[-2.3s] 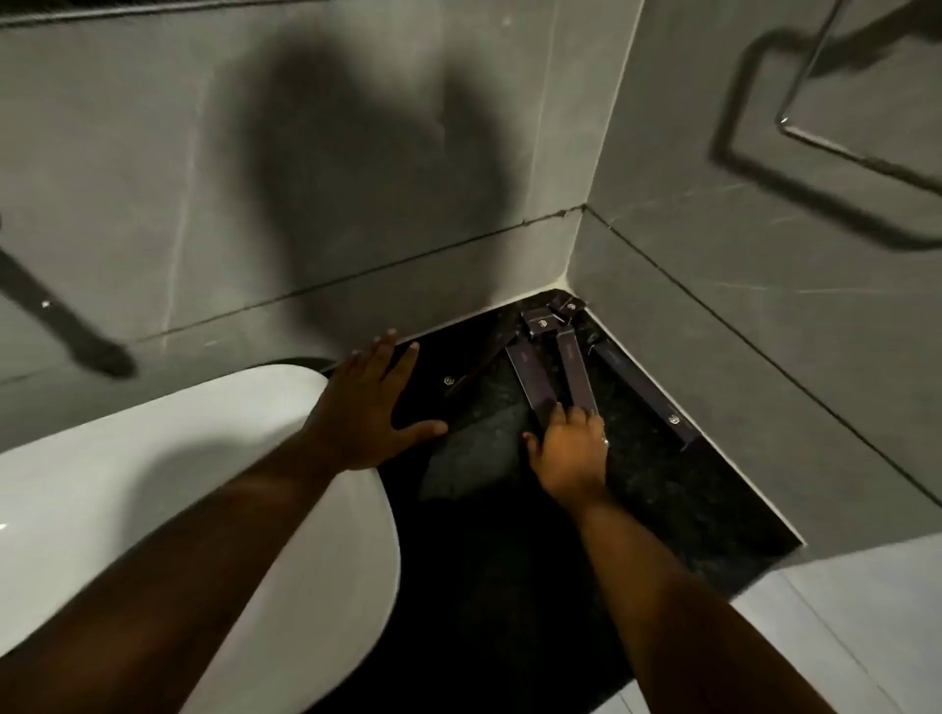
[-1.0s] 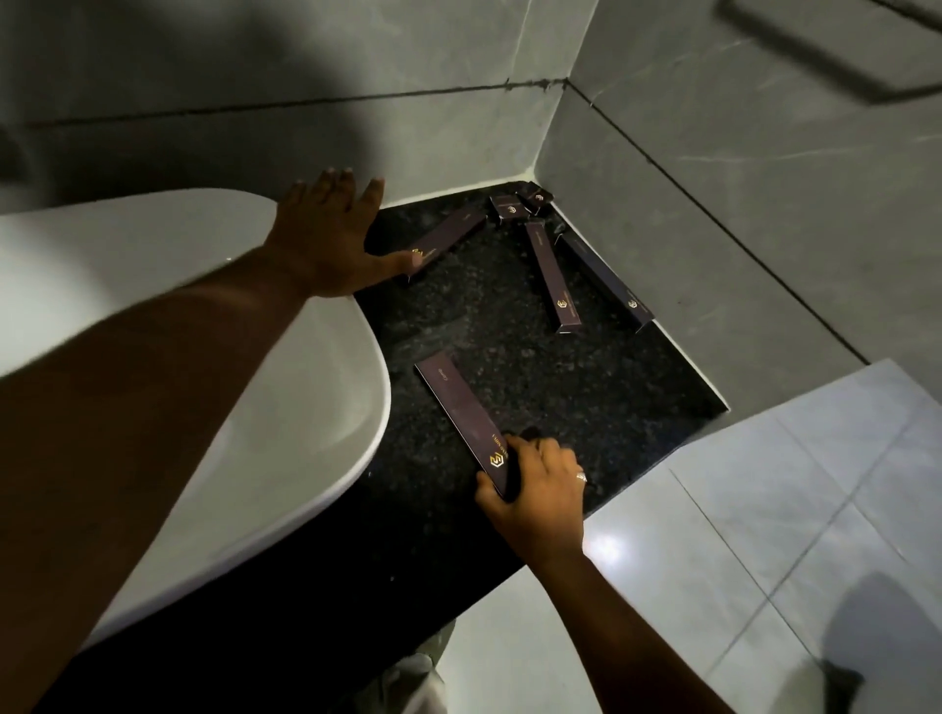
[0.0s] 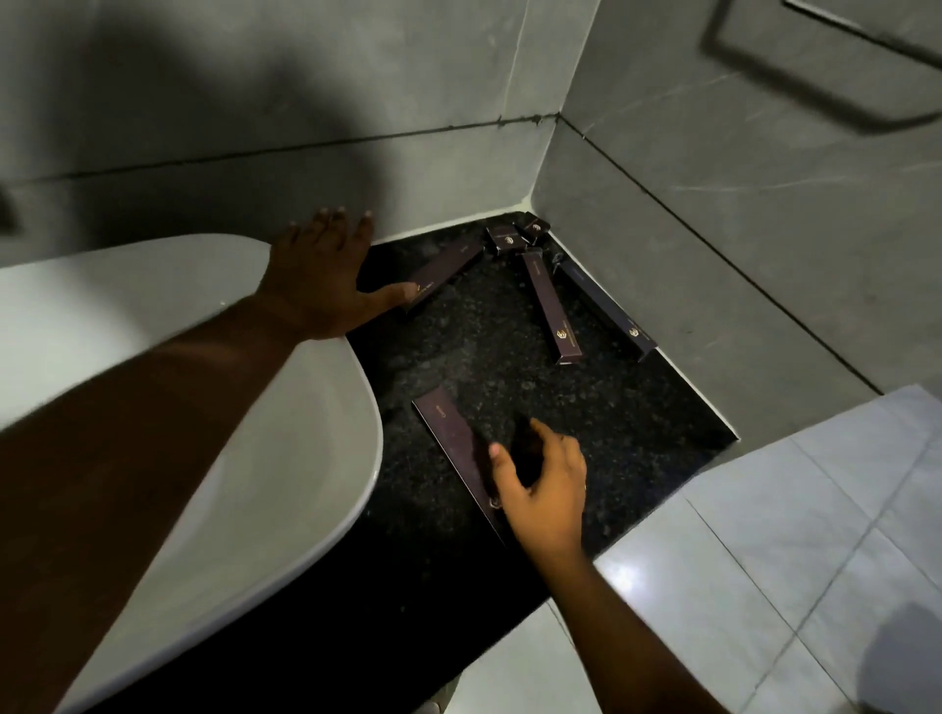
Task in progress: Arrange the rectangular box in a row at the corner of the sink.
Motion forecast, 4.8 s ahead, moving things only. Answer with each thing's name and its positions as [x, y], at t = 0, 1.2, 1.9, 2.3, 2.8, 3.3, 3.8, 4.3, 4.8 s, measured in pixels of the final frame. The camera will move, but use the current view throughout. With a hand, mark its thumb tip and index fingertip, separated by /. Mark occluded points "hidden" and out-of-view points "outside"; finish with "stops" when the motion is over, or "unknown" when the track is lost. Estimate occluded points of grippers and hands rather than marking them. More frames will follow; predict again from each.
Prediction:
long maroon box: [443, 269] [502, 368] [515, 407] [519, 404] stops
left hand: [409, 286]/[361, 216] [381, 268]/[350, 210] stops
right hand: [495, 447]/[530, 421] [519, 424]/[540, 399] [540, 466]/[563, 436] [538, 461]/[570, 427] [480, 505]/[511, 466] [483, 494]/[517, 455] [545, 465]/[574, 439] stops

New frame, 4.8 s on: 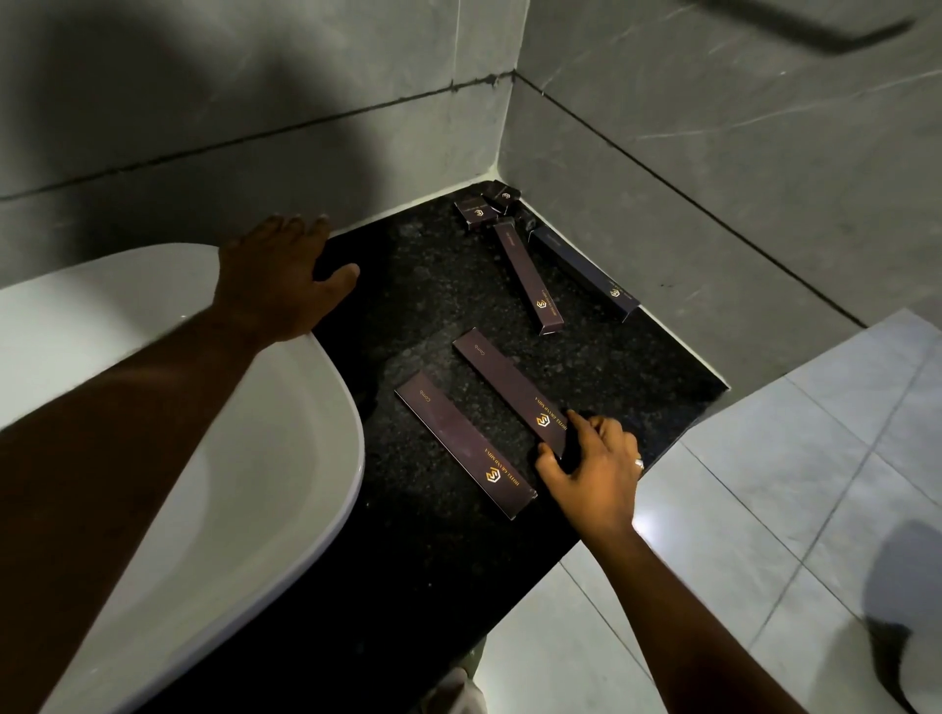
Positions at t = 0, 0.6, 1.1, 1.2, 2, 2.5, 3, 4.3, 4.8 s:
narrow long maroon box: [528, 277] [528, 280] [557, 347] [558, 346] [560, 347] [555, 341] stops
long dark navy box: [584, 271] [584, 271] [584, 271] [584, 271] [584, 271] [582, 267] [597, 313] [597, 320] [613, 323]
right hand: [543, 445]/[573, 413] [542, 323]/[560, 315] [592, 400]/[609, 372] [592, 397]/[610, 372] [589, 399]/[609, 371] [610, 308]/[635, 293] [630, 364]/[648, 339] [631, 361]/[657, 340] [480, 228]/[509, 216]

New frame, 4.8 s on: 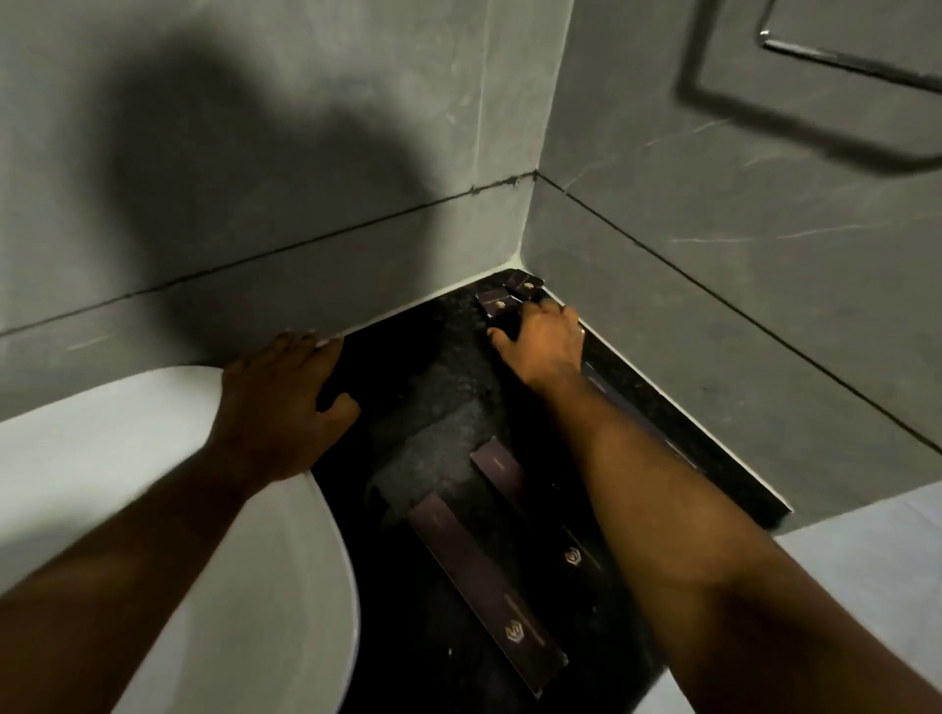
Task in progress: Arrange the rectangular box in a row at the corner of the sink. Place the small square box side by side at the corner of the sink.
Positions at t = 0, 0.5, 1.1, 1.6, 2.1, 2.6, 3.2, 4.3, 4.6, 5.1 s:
small square maroon box: [496, 303] [461, 313] [394, 395] [379, 447] stops
small square maroon box: [524, 287] [524, 287] [524, 287] [524, 287] [524, 287] [519, 279] [437, 363] [442, 413] stops
tiny dark bottle: [514, 319] [514, 319] [514, 319] [514, 319] [514, 319] [514, 319] [514, 319] [514, 319] [514, 319] [510, 339]
left hand: [348, 392]/[334, 343] [339, 384]/[327, 332] [335, 384]/[322, 324] [334, 386]/[325, 327] [336, 387]/[323, 331] [337, 378]/[322, 325] [340, 383]/[325, 324] [336, 386]/[327, 331] stops
right hand: [491, 329]/[522, 314] [456, 329]/[477, 308] [369, 410]/[419, 390] [394, 476]/[363, 426] [404, 473]/[381, 411] [497, 290]/[533, 280] [448, 380]/[425, 343] [469, 430]/[440, 389] [468, 432]/[443, 380] [509, 320]/[507, 310]

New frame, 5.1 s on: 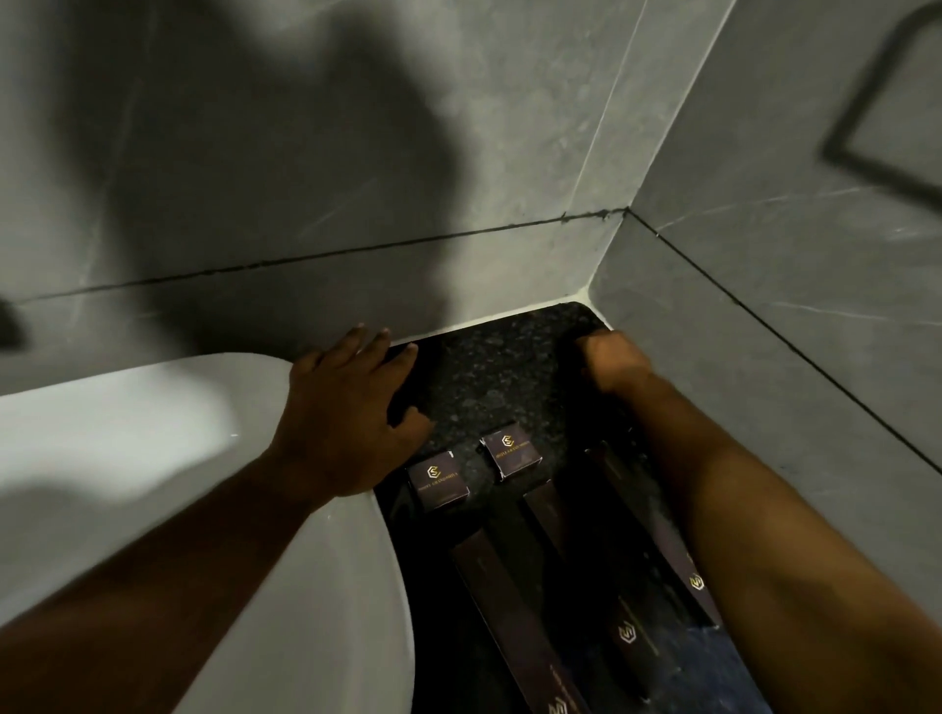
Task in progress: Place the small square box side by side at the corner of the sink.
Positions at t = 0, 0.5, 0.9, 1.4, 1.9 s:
tiny dark bottle: [579, 385] [575, 404] [563, 419] stops
tiny dark bottle: [608, 360] [608, 360] [608, 360] [600, 357] [608, 387]
right hand: [583, 361]/[580, 350] [572, 424]/[573, 402] [620, 382]/[619, 365] [592, 351]/[600, 343] [602, 408]/[612, 386]

